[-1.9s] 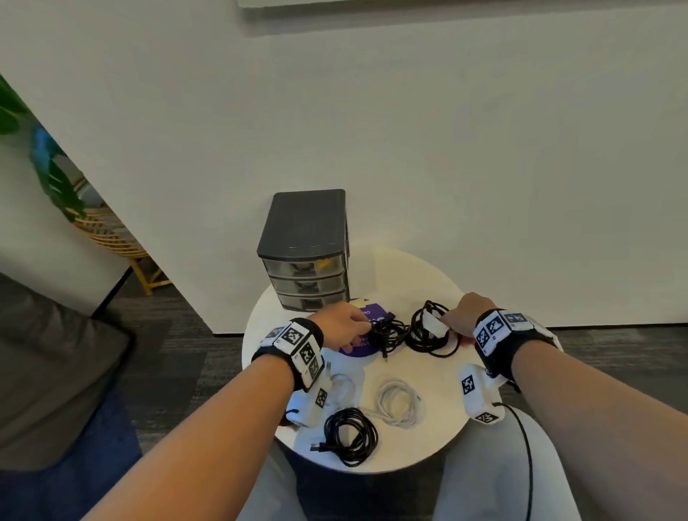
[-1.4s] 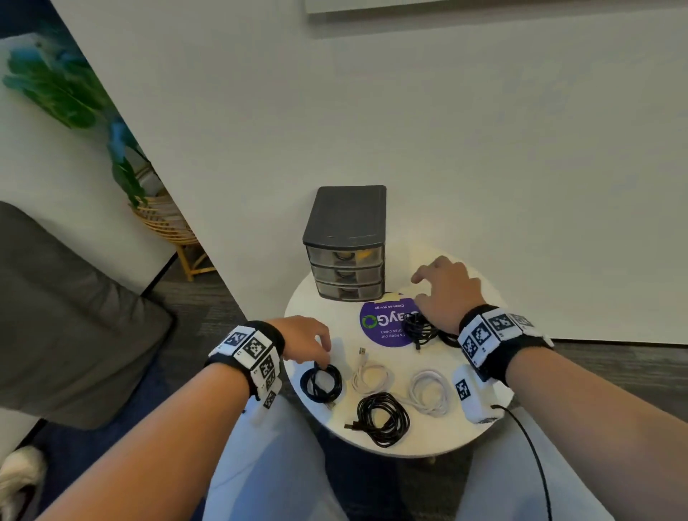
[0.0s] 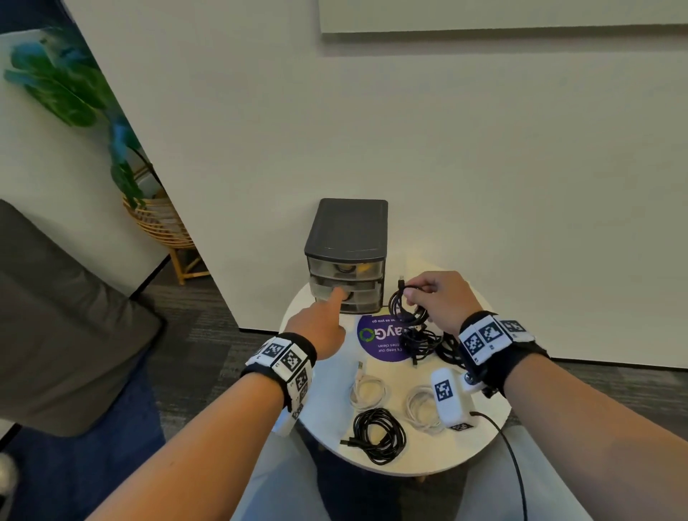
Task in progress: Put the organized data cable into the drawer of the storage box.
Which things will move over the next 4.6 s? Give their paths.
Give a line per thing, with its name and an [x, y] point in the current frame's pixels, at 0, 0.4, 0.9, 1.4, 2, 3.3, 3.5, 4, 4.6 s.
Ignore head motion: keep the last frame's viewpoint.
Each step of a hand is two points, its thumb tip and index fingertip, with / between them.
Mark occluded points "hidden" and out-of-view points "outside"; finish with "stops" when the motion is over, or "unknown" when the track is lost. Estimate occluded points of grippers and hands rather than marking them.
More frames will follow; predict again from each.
small coiled black cable: [407, 306] [367, 292] [344, 305] [338, 300] [337, 301] [359, 289] [359, 289] [359, 289] hidden
black cable with white tag: [451, 349] [451, 349] [451, 349] [451, 349] [451, 349] [460, 344] [459, 348] [478, 319] [408, 269]
clear plastic drawer: [346, 288] [339, 315] [341, 326] stops
left hand: [340, 323]/[346, 292] [328, 349]/[342, 331] [325, 275]/[323, 236] [302, 314]/[325, 238] [306, 322]/[315, 245] [311, 317]/[317, 248] [314, 314]/[318, 248] [354, 275]/[357, 278] [363, 232]/[409, 260]
right hand: [406, 290]/[403, 289] [374, 276]/[368, 273] [362, 290]/[356, 285] [355, 305]/[355, 312] [346, 314]/[343, 310] [477, 332]/[463, 316] [467, 329]/[466, 328] [495, 295]/[490, 302] [430, 239]/[420, 250]

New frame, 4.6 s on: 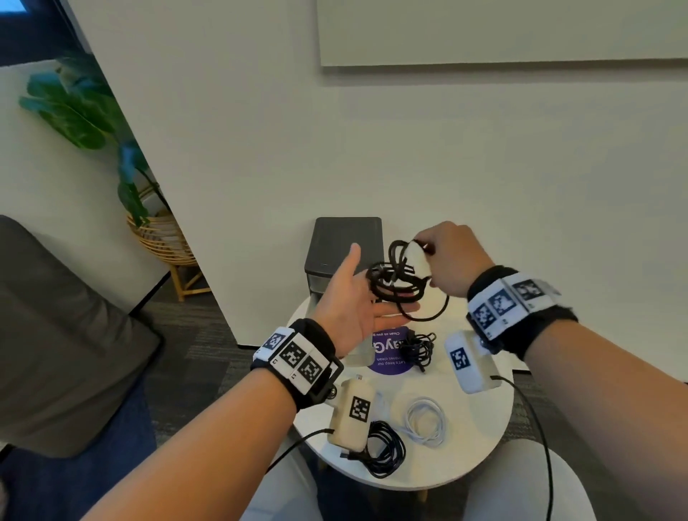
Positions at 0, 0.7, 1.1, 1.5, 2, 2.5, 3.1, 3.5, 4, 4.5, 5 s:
black cable with white tag: [403, 279] [331, 307] [336, 312] [334, 316] [331, 318] [330, 318] [348, 315] [348, 314] [340, 320] hidden hidden
bundled thin black cable: [416, 349] [416, 349] [416, 349] [416, 349] [416, 349] [416, 349] [416, 349] [415, 349] [353, 305] [340, 323] [341, 313]
clear plastic drawer: [360, 352] [360, 352] [360, 352] [360, 352] [360, 352] [360, 352] [360, 352] [360, 352] [360, 352] [360, 352] [343, 333]
left hand: [362, 247]/[406, 274] [320, 291]/[314, 285] [326, 301]/[328, 303] [322, 307]/[328, 308] [323, 304]/[326, 300] [324, 311]/[326, 305] [331, 318]/[331, 298] [336, 318]/[329, 296] [335, 320]/[328, 307] [345, 326]/[343, 297] [335, 320]/[337, 295]
right hand: [425, 254]/[416, 265] [347, 324]/[333, 303] [347, 340]/[342, 330] [342, 346]/[333, 320] [332, 329]/[332, 313] [350, 318]/[350, 319] [417, 310]/[430, 319] [423, 347]/[423, 341] [362, 298]/[356, 286] [347, 315]/[346, 313] [356, 350]/[339, 315]

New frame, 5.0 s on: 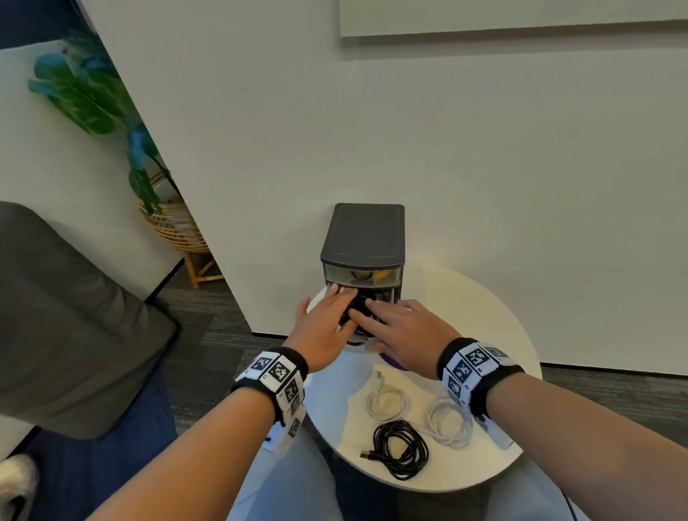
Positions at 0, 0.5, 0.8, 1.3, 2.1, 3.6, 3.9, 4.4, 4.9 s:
clear plastic drawer: [363, 330] [364, 314] [364, 314] [363, 313] [364, 302] [369, 296] stops
left hand: [354, 315]/[355, 288] [360, 295]/[344, 248] [347, 287]/[343, 250] [343, 291]/[343, 249] [357, 303]/[345, 250] [356, 309]/[344, 249] [354, 304]/[345, 250] [347, 312]/[344, 247] [347, 299]/[342, 247]
right hand: [376, 346]/[358, 309] [391, 328]/[359, 294] [389, 329]/[356, 295] [391, 325]/[355, 299] [392, 317]/[365, 301] [388, 291]/[382, 241] [388, 292]/[382, 245] [394, 305]/[379, 270] [385, 389]/[390, 363]

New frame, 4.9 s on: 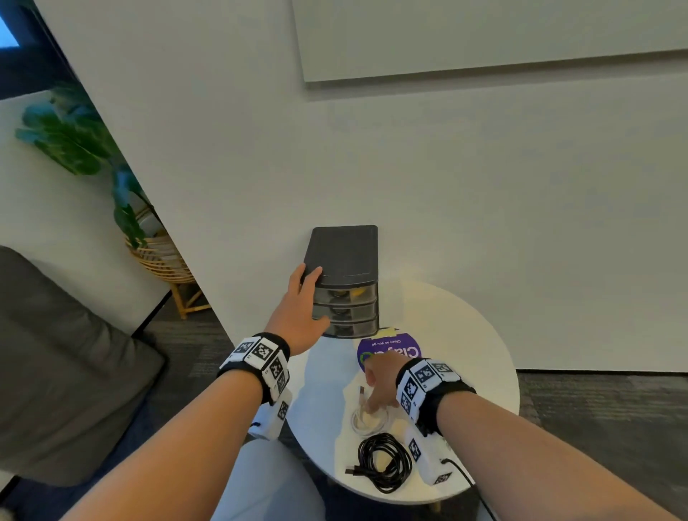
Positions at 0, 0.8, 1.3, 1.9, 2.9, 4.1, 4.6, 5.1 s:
small coiled white cable: [370, 417] [373, 321] [370, 325] [347, 344] [337, 332] [349, 329] stops
coiled white cable: [428, 432] [428, 432] [428, 432] [428, 432] [428, 432] [412, 370] [336, 343] [329, 338]
clear plastic drawer: [350, 329] [340, 329] [341, 343] [340, 366] [335, 363] stops
left hand: [327, 318]/[319, 268] [342, 364]/[345, 325] [330, 379]/[340, 351] [328, 372]/[339, 375] [312, 312]/[313, 270] [314, 316]/[314, 268] [329, 355]/[313, 277] [327, 357]/[315, 302]
right hand: [368, 404]/[373, 378] [385, 309]/[365, 263] [384, 314]/[365, 265] [367, 336]/[360, 335] [335, 352]/[341, 345] [419, 363]/[420, 352] [338, 335]/[349, 340] [347, 336]/[349, 337]

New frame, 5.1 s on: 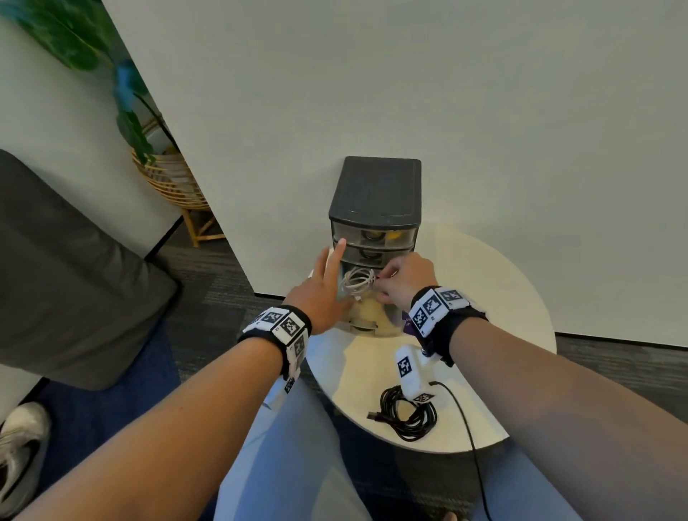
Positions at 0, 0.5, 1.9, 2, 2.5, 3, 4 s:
thick coiled black USB cable: [407, 413] [407, 411] [378, 307] [376, 307] [377, 286] [383, 274] hidden
clear plastic drawer: [369, 310] [369, 310] [368, 310] [368, 309] [373, 292] [380, 277] [383, 276]
left hand: [352, 301]/[344, 242] [361, 298]/[354, 280] [366, 325]/[370, 281] [364, 326]/[371, 281] [376, 303]/[365, 280] [363, 252]/[360, 223] [362, 247]/[358, 194]
right hand: [376, 282]/[378, 283] [407, 410]/[405, 386] [369, 324]/[381, 293] [373, 337]/[384, 298] [389, 318]/[396, 301] [399, 290]/[412, 272] [423, 247]/[413, 200]

